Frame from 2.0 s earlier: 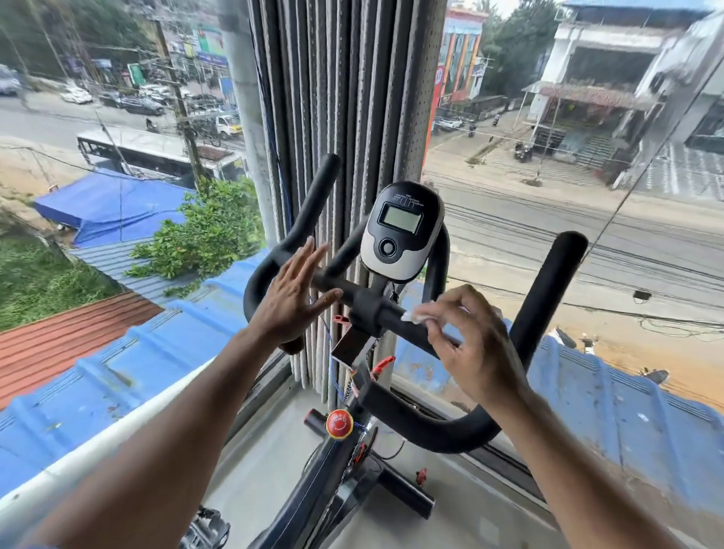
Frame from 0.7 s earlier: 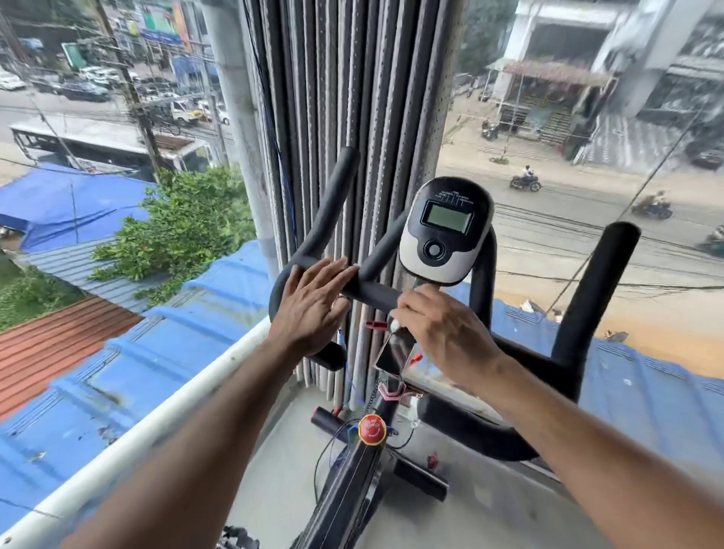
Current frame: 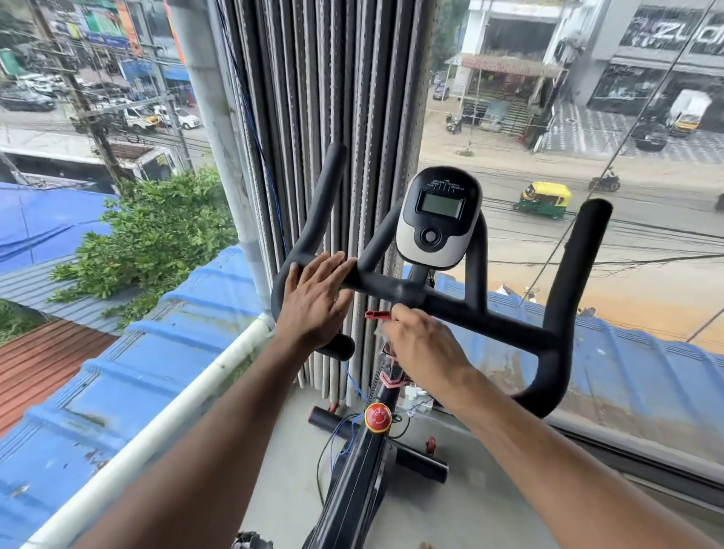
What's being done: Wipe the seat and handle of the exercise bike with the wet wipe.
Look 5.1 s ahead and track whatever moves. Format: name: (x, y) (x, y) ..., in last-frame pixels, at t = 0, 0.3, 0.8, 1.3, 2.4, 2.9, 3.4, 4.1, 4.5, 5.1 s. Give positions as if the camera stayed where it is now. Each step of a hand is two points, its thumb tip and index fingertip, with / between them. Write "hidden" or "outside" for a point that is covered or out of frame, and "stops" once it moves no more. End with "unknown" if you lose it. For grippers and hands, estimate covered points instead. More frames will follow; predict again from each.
white wet wipe: (381, 329) (386, 331) (393, 334) (401, 336) (357, 293) (346, 292) (345, 258) (362, 241) (405, 185) (392, 197)
left hand: (345, 288)/(351, 258) (345, 287)/(350, 256) (345, 288)/(350, 256) (345, 285)/(349, 257) (333, 264)/(332, 246) (324, 260)/(316, 246) (327, 259)/(319, 250) stops
right hand: (397, 336)/(397, 344) (401, 331)/(396, 340) (382, 331)/(374, 326) (420, 340)/(414, 339) (377, 284)/(378, 295) (367, 276)/(366, 289) (367, 259)/(364, 268) (377, 219)/(370, 227) (420, 167)/(408, 183) (401, 189)/(394, 196)

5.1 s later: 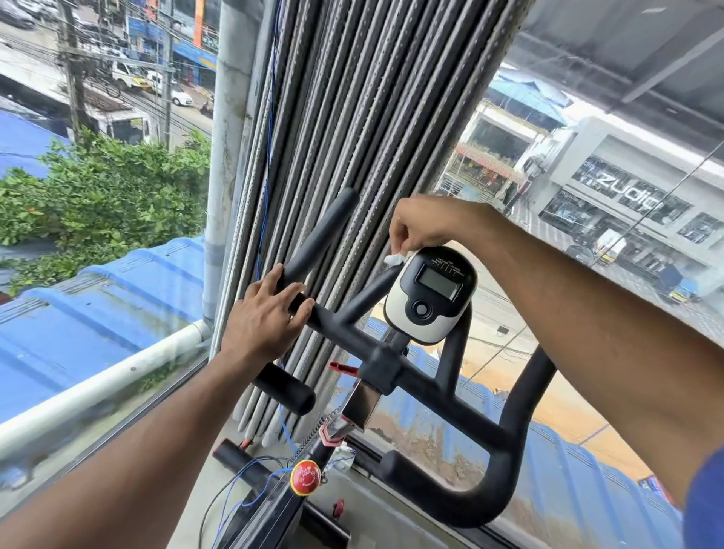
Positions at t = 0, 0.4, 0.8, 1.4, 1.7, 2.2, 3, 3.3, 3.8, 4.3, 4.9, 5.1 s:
white wet wipe: (394, 259) (343, 264) (333, 204) (341, 206) (332, 221) (299, 245) (271, 273) (279, 268) (339, 205) (348, 188) (320, 217) (317, 217)
left hand: (310, 300)/(303, 286) (312, 300)/(293, 264) (315, 276)/(295, 243) (310, 290)/(284, 254) (309, 295)/(283, 258) (307, 298)/(282, 263) (274, 320)/(248, 282) (273, 320)/(250, 280) (297, 318)/(293, 257) (291, 315)/(295, 261) stops
right hand: (404, 255)/(396, 259) (346, 246)/(341, 247) (351, 192)/(346, 201) (352, 200)/(340, 203) (350, 222)/(340, 225) (318, 244)/(315, 253) (288, 276)/(284, 277) (297, 268)/(294, 274) (347, 209)/(334, 203) (358, 188)/(350, 178) (344, 235)/(338, 224) (340, 232)/(334, 218)

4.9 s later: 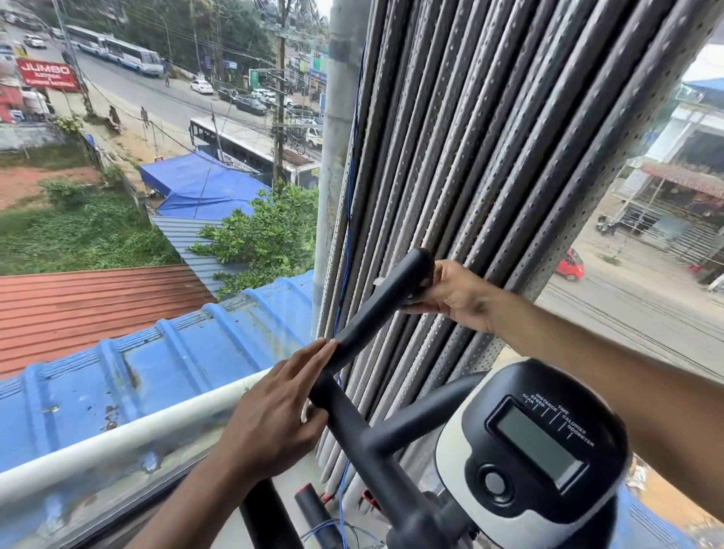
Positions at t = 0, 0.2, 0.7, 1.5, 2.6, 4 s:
white wet wipe: (381, 282) (378, 282) hidden hidden (428, 309) (314, 374)
left hand: (317, 411)/(336, 340) (318, 409)/(337, 340) (316, 410)/(337, 341) (294, 389)/(312, 364) (331, 423)/(317, 354) (404, 310)/(440, 294)
right hand: (412, 308)/(405, 293) (406, 304)/(402, 284) (406, 309)/(398, 297) (350, 372)/(336, 360) (445, 313)/(427, 298) (331, 388)/(314, 388)

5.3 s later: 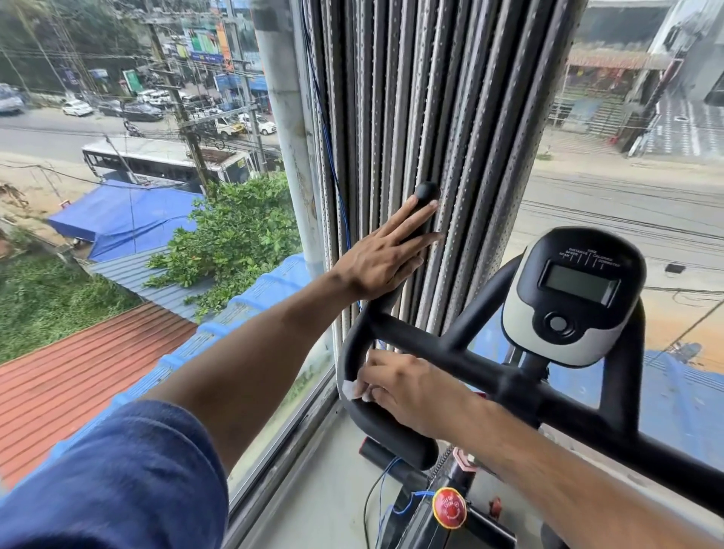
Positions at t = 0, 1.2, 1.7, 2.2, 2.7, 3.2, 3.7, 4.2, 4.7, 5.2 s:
white wet wipe: (354, 388) (408, 430) (421, 466) (396, 457) (398, 416) (398, 409) (397, 403) (397, 397) (448, 470) (427, 293)
left hand: (418, 251)/(435, 226) (397, 294)/(412, 260) (395, 299)/(413, 265) (402, 298)/(416, 266) (404, 280)/(428, 255) (409, 270)/(430, 240) (408, 272)/(429, 239) (393, 313)/(393, 275) (373, 356)/(362, 311) (368, 344)/(353, 305)
right hand: (370, 380)/(359, 385) (432, 427)/(417, 436) (418, 477)/(423, 476) (415, 460)/(412, 439) (413, 443)/(399, 426) unknown

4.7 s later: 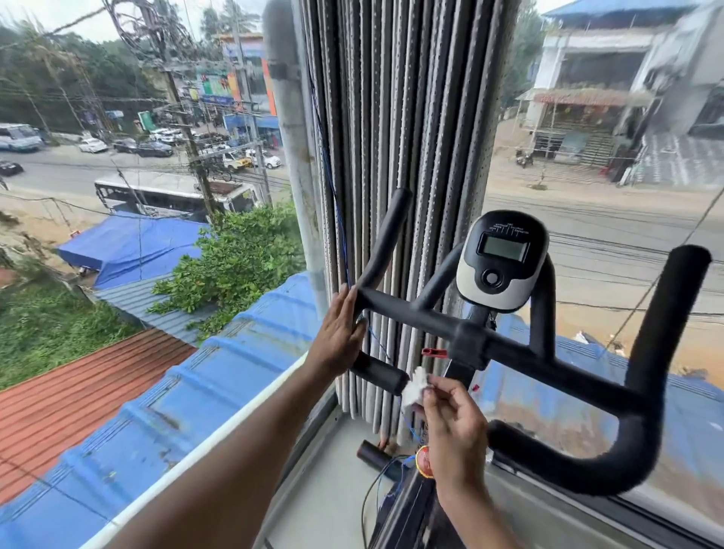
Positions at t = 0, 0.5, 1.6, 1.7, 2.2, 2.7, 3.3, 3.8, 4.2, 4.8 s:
white wet wipe: (415, 389) (398, 261) (386, 285) (387, 278) (399, 229) (411, 177) (497, 279) (636, 381) (714, 275) (625, 315)
left hand: (362, 321)/(353, 287) (357, 312)/(346, 283) (352, 311)/(343, 283) (352, 312)/(344, 283) (357, 315)/(351, 278) (368, 314)/(369, 275) (470, 328)/(450, 280) (507, 350)/(498, 299) (552, 347)/(533, 293) (551, 345)/(531, 293)
right hand: (426, 393)/(425, 383) (402, 264)/(397, 262) (396, 279)/(388, 274) (393, 286)/(385, 283) (391, 267)/(385, 262) (411, 180)/(411, 167) (511, 286)/(504, 266) (654, 382)/(654, 365) (714, 273)/(715, 258) (660, 331)/(634, 322)

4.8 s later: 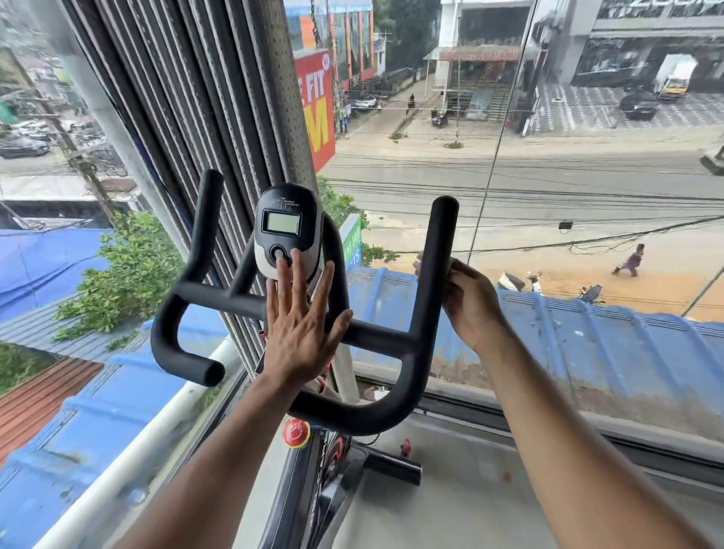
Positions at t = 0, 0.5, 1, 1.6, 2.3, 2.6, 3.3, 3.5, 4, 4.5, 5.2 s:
white wet wipe: (419, 266) hidden hidden (330, 345) (446, 358) (344, 279) (290, 290) (305, 225) (289, 190) (259, 189) (254, 260)
left hand: (344, 308)/(322, 262) (331, 318)/(318, 271) (299, 326)/(284, 277) (293, 308)/(266, 262) (293, 314)/(264, 264) (270, 291)/(237, 237) (266, 292)/(240, 245) (268, 291)/(241, 245) (263, 289)/(239, 244) (263, 290)/(239, 243) (269, 316)/(238, 243)
right hand: (441, 276)/(430, 271) (415, 400)/(411, 388) (314, 426)/(309, 408) (334, 342)/(333, 333) (456, 364)/(457, 347) (350, 288)/(343, 268) (300, 290)/(294, 277) (311, 233)/(305, 219) (304, 219)/(294, 188) (259, 243)/(265, 196) (282, 314)/(263, 260)

